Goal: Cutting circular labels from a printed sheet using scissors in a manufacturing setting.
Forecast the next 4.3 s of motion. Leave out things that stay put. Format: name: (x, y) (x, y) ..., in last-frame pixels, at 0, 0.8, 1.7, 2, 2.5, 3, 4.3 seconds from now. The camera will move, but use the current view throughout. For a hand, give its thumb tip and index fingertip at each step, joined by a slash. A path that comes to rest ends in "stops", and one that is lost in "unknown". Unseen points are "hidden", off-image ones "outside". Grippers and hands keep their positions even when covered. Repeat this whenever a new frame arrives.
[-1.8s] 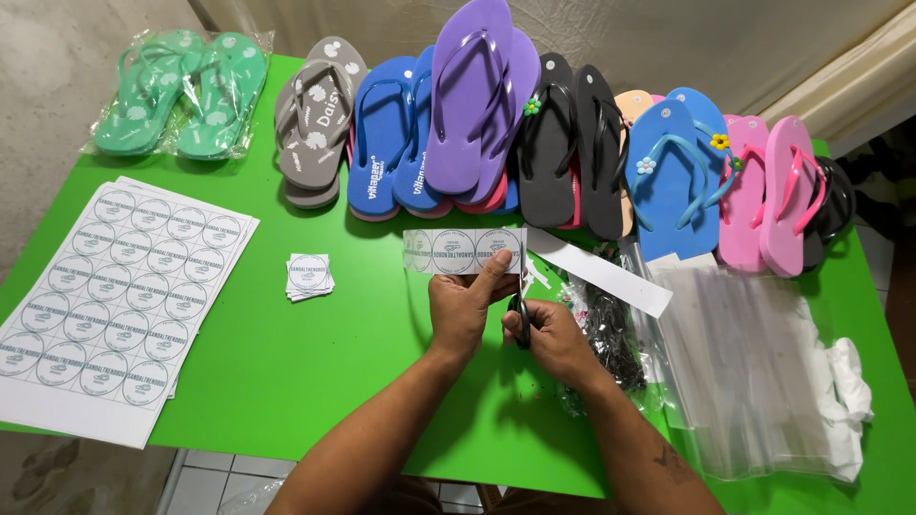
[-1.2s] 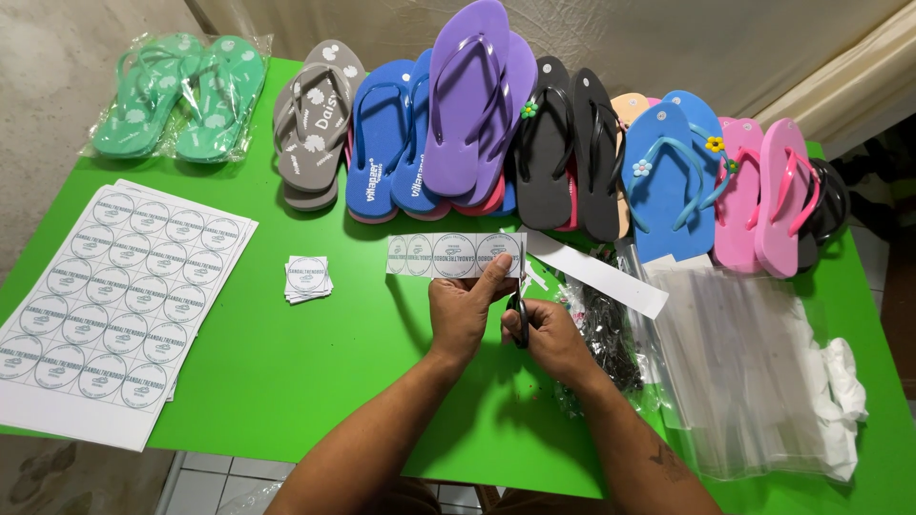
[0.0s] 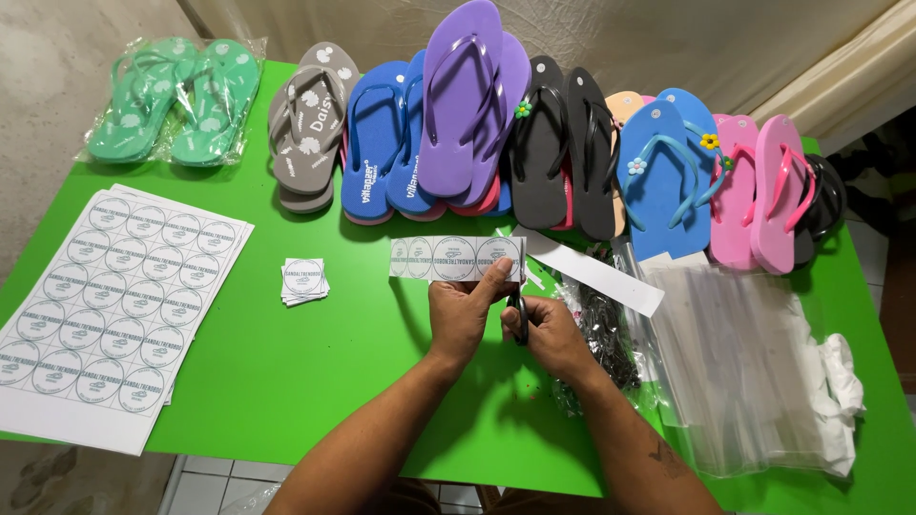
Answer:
strip of printed circular labels: (454, 257) (454, 259) (466, 259) (532, 282) (563, 292) (565, 291) (523, 267)
black-handled scissors: (521, 300) (523, 301) (584, 275) (608, 278) (634, 279) (642, 283) (628, 290)
left hand: (509, 262)/(504, 262) (513, 264)/(507, 259) (537, 273)/(532, 278) (533, 353)/(516, 350) (441, 273)/(423, 267) (519, 282)/(474, 267) (447, 257)/(500, 266)
right hand: (501, 306)/(508, 333) (502, 306)/(512, 331) (569, 270)/(542, 287) (555, 280)/(582, 267) (581, 267)/(622, 266) (589, 264)/(634, 269) (569, 280)/(609, 275)

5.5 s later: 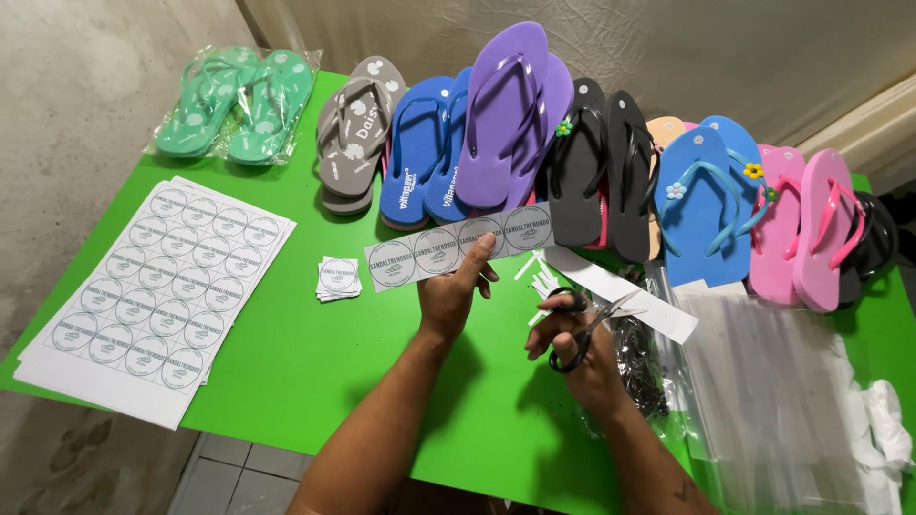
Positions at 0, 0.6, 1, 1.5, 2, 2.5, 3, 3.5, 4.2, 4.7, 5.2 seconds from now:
strip of printed circular labels: (459, 245) (500, 260) (482, 248) (449, 229) (514, 261) (466, 236) (466, 234) (504, 253) (473, 237) (483, 245) (491, 250)
black-handled scissors: (585, 326) (501, 333) (523, 340) (514, 337) (508, 343) (514, 342) (547, 322) (616, 298) (554, 320) (537, 337) (539, 318)
left hand: (489, 250)/(487, 258) (534, 263)/(510, 310) (501, 246)/(501, 248) (481, 235)/(486, 252) (540, 276)/(518, 322) (496, 245)/(496, 254) (493, 248)/(490, 248) (535, 269)/(530, 275) (503, 250)/(501, 252) (505, 269)/(502, 262) (519, 261)/(523, 265)
right hand: (561, 341)/(540, 309) (476, 358)/(496, 366) (497, 371)/(491, 361) (492, 353)/(496, 356) (486, 362)/(517, 368) (493, 363)/(505, 368) (520, 330)/(533, 312) (572, 287)/(604, 284) (541, 332)/(517, 327) (516, 346)/(513, 360) (518, 315)/(517, 342)

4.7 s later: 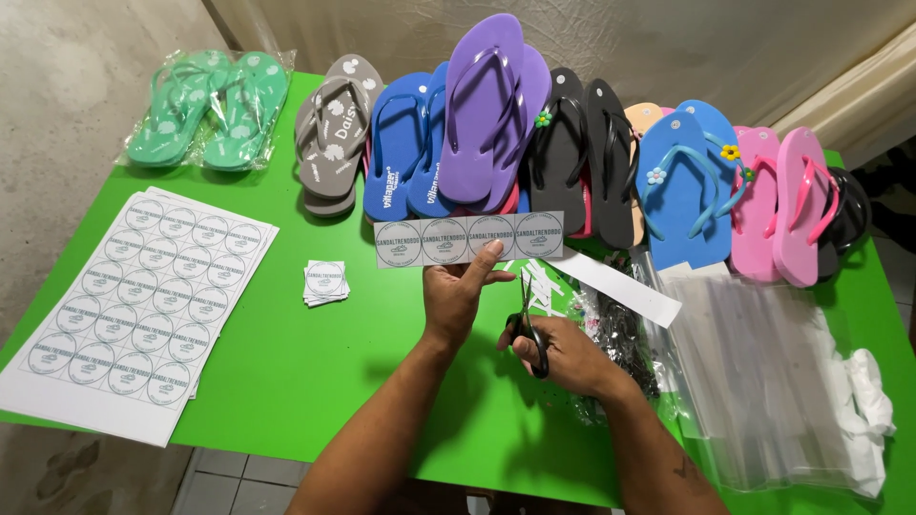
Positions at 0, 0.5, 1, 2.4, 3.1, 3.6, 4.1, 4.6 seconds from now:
strip of printed circular labels: (469, 239) (477, 244) (487, 250) (492, 252) (488, 250) (487, 249) stops
black-handled scissors: (528, 328) (529, 309) stops
left hand: (493, 262)/(490, 255) (507, 253)/(511, 257) (518, 259)/(521, 267) (521, 262)/(520, 268) (517, 260)/(518, 265) (517, 258)/(517, 264) (517, 255)/(513, 258) (517, 256)/(510, 256)
right hand: (507, 338)/(505, 352) (508, 307)/(509, 334) (520, 318)/(526, 348) (520, 310)/(522, 341) (514, 309)/(523, 342) (513, 308)/(520, 341) (509, 313)/(517, 342) (507, 315)/(517, 345)

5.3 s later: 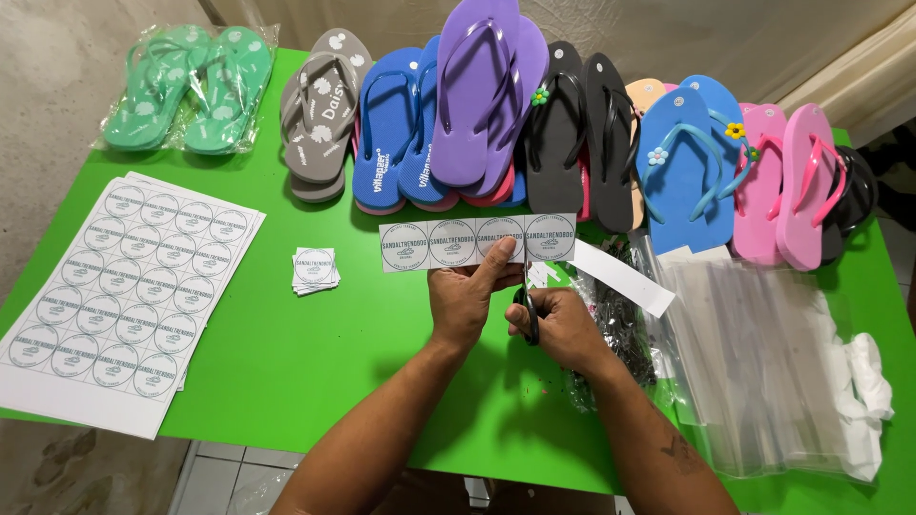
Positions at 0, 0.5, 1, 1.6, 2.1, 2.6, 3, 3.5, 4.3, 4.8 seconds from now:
strip of printed circular labels: (477, 242) (477, 242) (480, 243) (483, 245) (481, 245) (481, 245) (488, 250) (489, 251) (484, 253) (453, 240)
black-handled scissors: (528, 298) (527, 296) (530, 295) (533, 295) (531, 294) (532, 295) (538, 291) (538, 289) (535, 288) (516, 314)
left hand: (513, 246)/(506, 247) (511, 246)/(507, 248) (515, 251)/(509, 251) (517, 253)/(511, 252) (517, 251)/(510, 250) (516, 253)/(510, 252) (519, 255)/(513, 249) (523, 256)/(516, 247) (519, 259)/(516, 255) (507, 243)/(494, 228)
right hand: (502, 305)/(510, 330) (502, 303)/(510, 330) (504, 301)/(511, 328) (507, 299)/(514, 326) (505, 299)/(512, 326) (509, 298)/(516, 328) (515, 292)/(519, 324) (516, 292)/(521, 324) (510, 291)/(517, 323) (491, 316)/(507, 346)

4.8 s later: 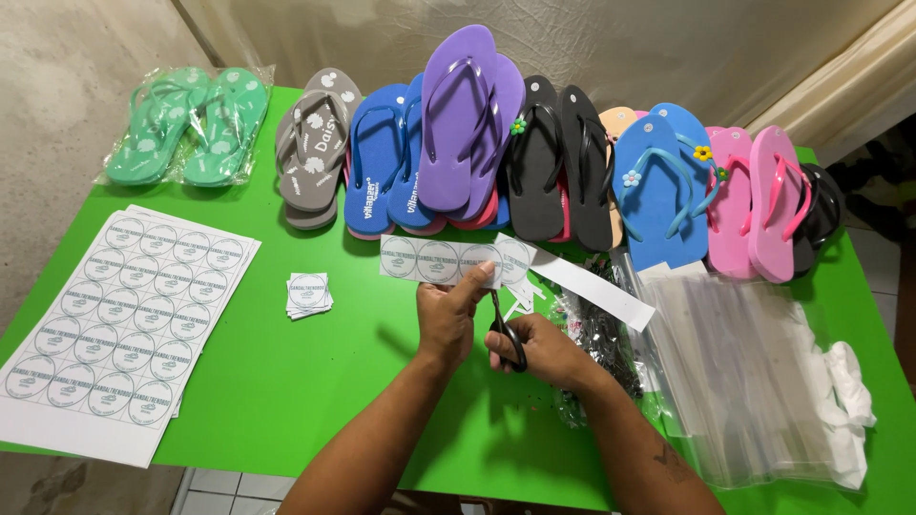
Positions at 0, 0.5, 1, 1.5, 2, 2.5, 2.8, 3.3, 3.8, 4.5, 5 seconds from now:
strip of printed circular labels: (441, 262) (437, 252) (491, 264) (507, 254) (500, 259) (502, 265) (506, 242) (497, 251) (518, 266) (477, 244) (494, 254)
black-handled scissors: (504, 332) (559, 308) (590, 288) (601, 287) (597, 286) (600, 285) (600, 283) (528, 329) (490, 346) (511, 324) (521, 313)
single square-cut label: (515, 257) (515, 257) (534, 316) (414, 269) (310, 288) stops
left hand: (493, 264)/(480, 249) (498, 259)/(477, 248) (544, 304)/(527, 287) (406, 256)/(399, 242) (304, 291)/(290, 278) (490, 290)/(474, 276) (507, 254)/(495, 264) (504, 259)/(504, 278) (515, 279)/(516, 307) (484, 257)/(481, 252) (504, 267)/(504, 272)
right hand: (479, 335)/(496, 363) (524, 328)/(524, 297) (546, 280)/(580, 276) (557, 271)/(591, 271) (552, 273)/(583, 273) (553, 273)/(584, 268) (553, 275)/(585, 264) (503, 352)/(493, 337) (472, 376)/(486, 363) (504, 334)/(490, 342) (513, 320)/(506, 348)

